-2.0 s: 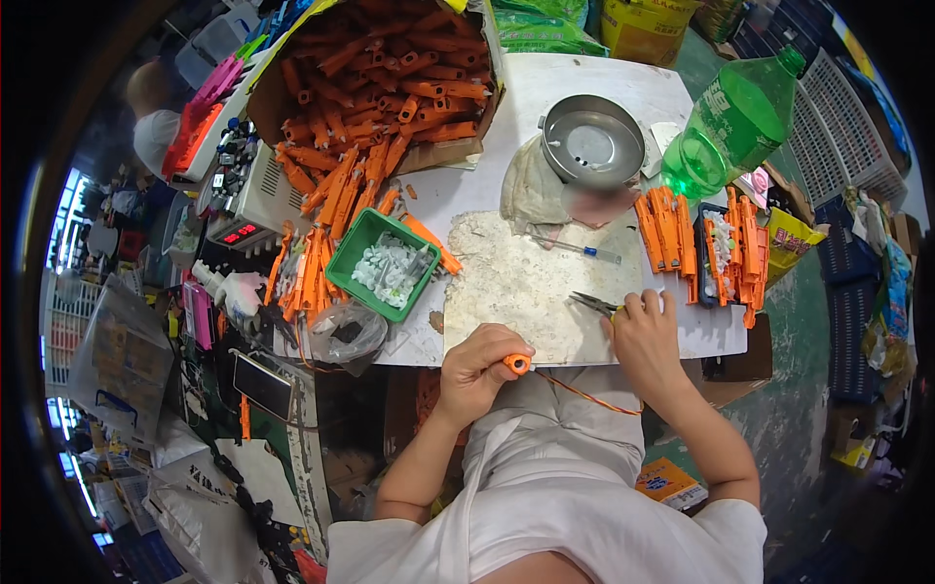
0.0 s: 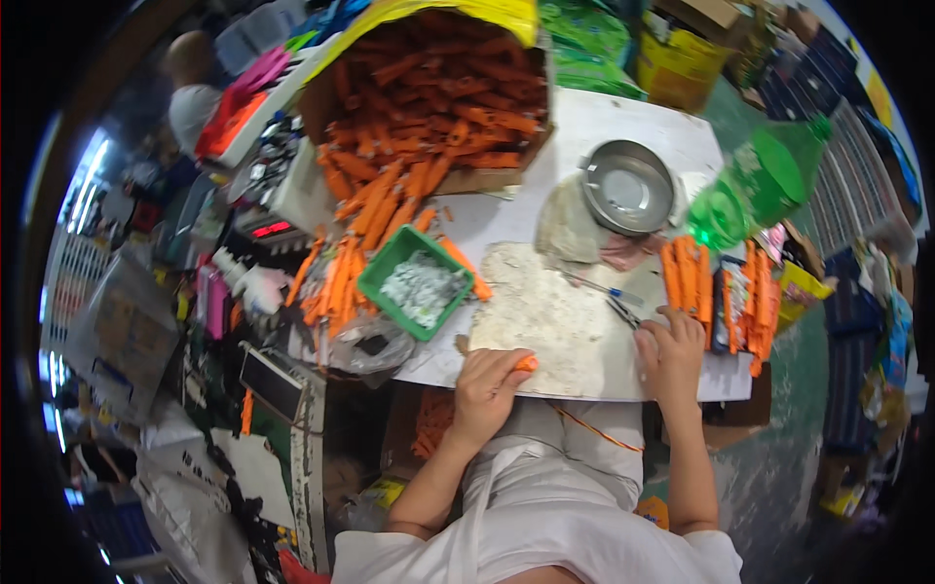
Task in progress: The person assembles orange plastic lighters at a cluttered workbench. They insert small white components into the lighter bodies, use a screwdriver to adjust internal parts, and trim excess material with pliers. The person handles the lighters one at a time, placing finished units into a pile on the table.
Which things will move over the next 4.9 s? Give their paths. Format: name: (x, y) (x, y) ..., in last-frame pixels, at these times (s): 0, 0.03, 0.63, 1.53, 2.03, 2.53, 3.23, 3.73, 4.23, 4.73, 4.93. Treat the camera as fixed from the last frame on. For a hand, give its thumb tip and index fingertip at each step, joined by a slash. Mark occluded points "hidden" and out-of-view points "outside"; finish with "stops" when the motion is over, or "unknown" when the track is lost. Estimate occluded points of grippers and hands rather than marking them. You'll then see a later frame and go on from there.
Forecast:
orange plastic lighter: (523, 365) (518, 365) (466, 383) (432, 376) (520, 376) (548, 373) (548, 380) (546, 385) (552, 385) stops
left hand: (521, 370)/(520, 352) (521, 371)/(519, 353) (475, 386)/(468, 368) (433, 380)/(435, 360) (531, 381)/(524, 359) (557, 381)/(551, 358) (553, 387)/(551, 364) (550, 394)/(554, 372) (560, 393)/(560, 370) stops
right hand: (632, 335)/(642, 327) (626, 328)/(634, 320) (407, 323)/(402, 317) (411, 352)/(409, 341) (531, 376)/(525, 358) (573, 375)/(567, 363) (625, 350)/(618, 340) (592, 338)/(596, 329) (579, 389)/(576, 373) (575, 388)/(576, 373) (585, 391)/(582, 377)

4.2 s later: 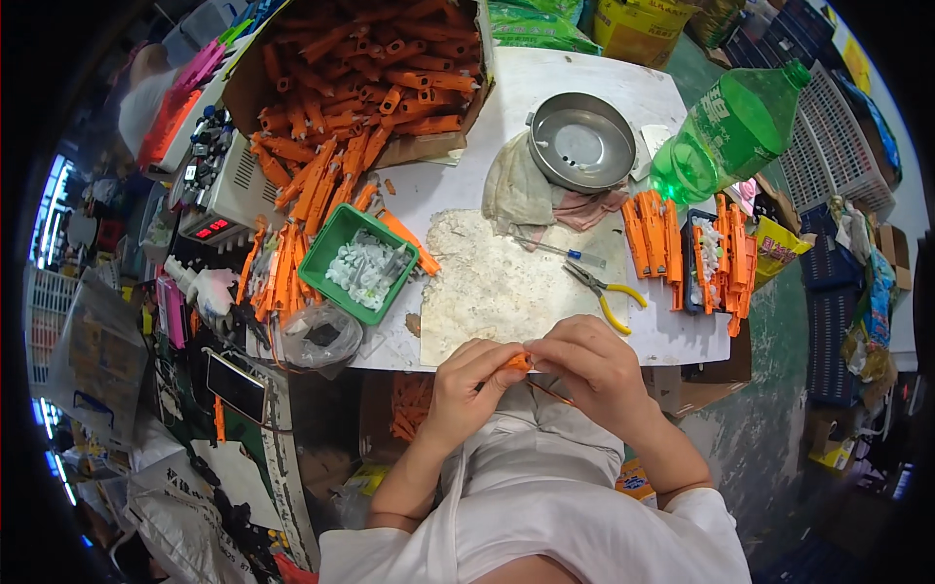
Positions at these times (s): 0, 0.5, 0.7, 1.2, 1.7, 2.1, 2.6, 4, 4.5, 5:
yellow-handled pliers: (602, 291) (602, 291) (602, 291) (602, 291) (614, 332) (559, 378) (545, 368) (589, 305) stops
orange plastic lighter: (514, 364) (515, 368) (521, 363) (520, 354) (510, 347) (503, 347) (504, 347) (508, 345) (533, 327) (542, 302)
twisted wire with yellow connector: (552, 394) (552, 394) (552, 394) (552, 394) (552, 394) (552, 394) (552, 394) (552, 394) (587, 432) (589, 411)
small white plastic nozzle: hidden (529, 362) (535, 358) (526, 348) (518, 338) (507, 335) hidden hidden hidden (521, 234)
left hand: (523, 372)/(521, 346) (524, 375)/(520, 352) (528, 371)/(522, 351) (526, 361)/(525, 339) (518, 354)/(514, 332) (508, 350)/(505, 327) (504, 349)/(503, 326) (518, 370)/(500, 308) (552, 351)/(526, 285) (563, 331)/(522, 259)
right hand: (543, 367)/(537, 351) (538, 366)/(538, 349) (551, 368)/(546, 353) (580, 348)/(598, 334) (611, 356)/(600, 361) (554, 396)/(542, 395) (539, 386)/(541, 378) (631, 381)/(629, 380) (642, 384)/(639, 383) (534, 375)/(570, 349)

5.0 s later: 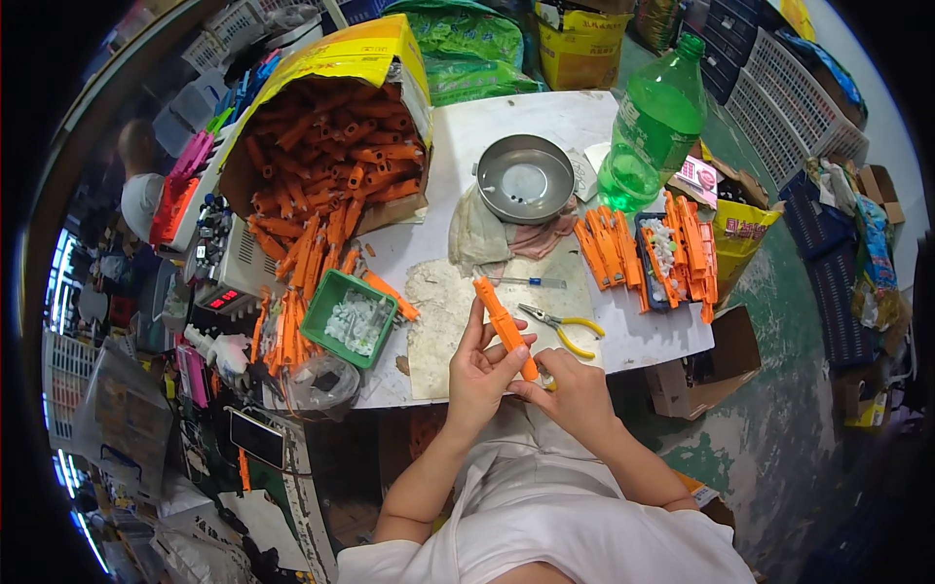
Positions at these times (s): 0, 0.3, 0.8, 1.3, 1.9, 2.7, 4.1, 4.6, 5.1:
orange plastic lighter: (505, 328) (502, 318) (549, 249) (550, 245) (552, 243) (526, 242) hidden hidden hidden
twisted wire with yellow connector: (580, 425) (577, 411) (570, 384) (574, 383) (578, 381) (558, 389) hidden hidden hidden
left hand: (524, 350)/(482, 295) (520, 341)/(479, 287) (513, 339)/(470, 301) (513, 346)/(499, 318) (512, 346)/(503, 320) (506, 376)/(492, 359) outside unknown
right hand: (511, 395)/(542, 367) (505, 379)/(531, 357) (543, 293)/(562, 297) (548, 282)/(568, 292) (549, 281)/(572, 292) (536, 291)/(541, 295) (474, 445)/(482, 433) (482, 438)/(489, 429) (484, 434)/(488, 425)

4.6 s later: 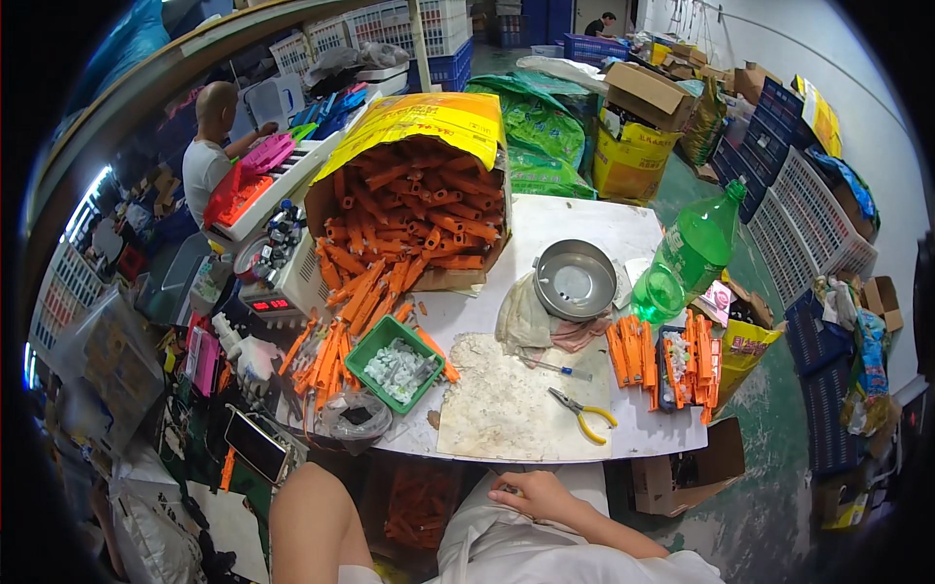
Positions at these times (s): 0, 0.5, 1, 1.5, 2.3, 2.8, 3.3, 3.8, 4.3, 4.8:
orange plastic lighter: hidden hidden hidden (515, 385) (532, 402) (530, 397) (533, 394) (532, 400) (587, 336) (585, 340)
right hand: (491, 497)/(496, 492) (494, 494)/(496, 488) (513, 493)/(514, 485) (534, 408)/(527, 401) (536, 447)/(554, 436) (532, 436)/(551, 429) (533, 433)/(554, 432) (530, 441)/(550, 438) (580, 368)/(593, 378) (577, 370)/(589, 379)

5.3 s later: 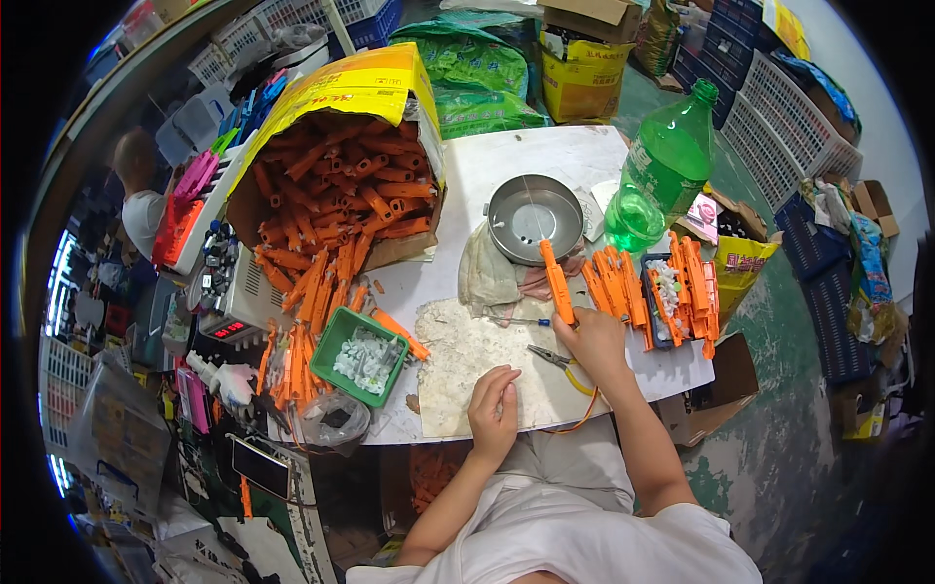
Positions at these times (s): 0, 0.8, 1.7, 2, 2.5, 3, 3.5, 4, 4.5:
orange plastic lighter: (557, 283) (555, 282) (497, 376) (509, 395) (508, 409) (512, 417) (505, 401) (508, 402) hidden
small clear-and-blue screwdriver: (533, 321) (533, 321) (533, 321) (537, 319) (547, 378) (559, 389) (558, 402) (560, 407) (554, 419)
twisted wire with yellow connector: (583, 419) (582, 418) (570, 446) stops
left hand: (510, 386)/(515, 374) (511, 384)/(515, 374) (506, 376)/(500, 351) (513, 397)/(505, 368) (515, 415)/(507, 379) (521, 429)/(516, 391) (515, 413)/(508, 375) (518, 415)/(509, 377) unknown
right hand: (555, 318)/(573, 328) (553, 317)/(568, 325) (646, 415)/(652, 408) (554, 322)/(558, 311) (564, 389)/(561, 380) (575, 386)/(566, 400) (574, 405)/(566, 399) (570, 415)/(564, 406) (569, 424)/(563, 416)

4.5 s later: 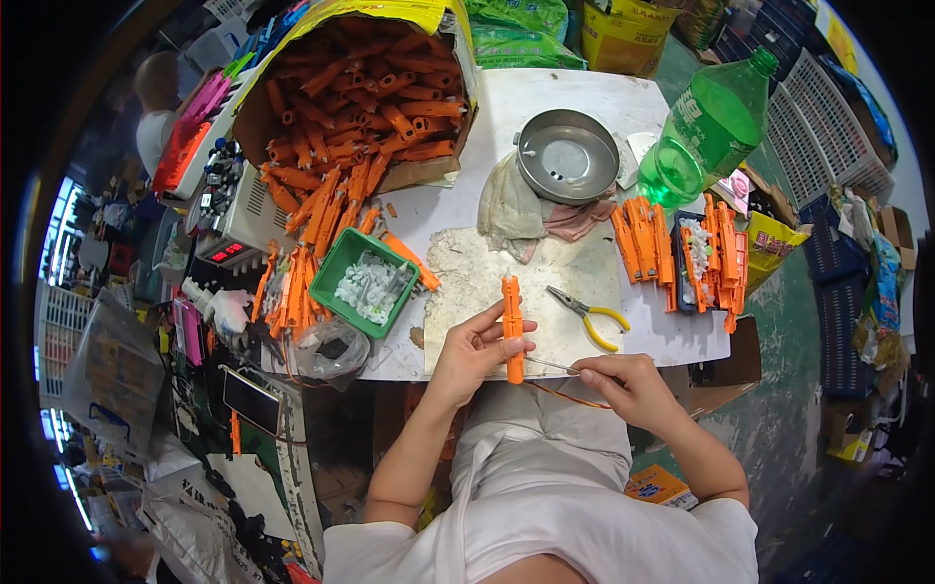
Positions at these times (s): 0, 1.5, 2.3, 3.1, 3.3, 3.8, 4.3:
small clear-and-blue screwdriver: (568, 369) (635, 294) (631, 296) (619, 299) (628, 303) (624, 303) (638, 306)
right hand: (584, 377)/(577, 368) (622, 299)/(606, 294) (617, 302)/(604, 296) (611, 307)/(598, 302) (615, 309)/(602, 304) stops

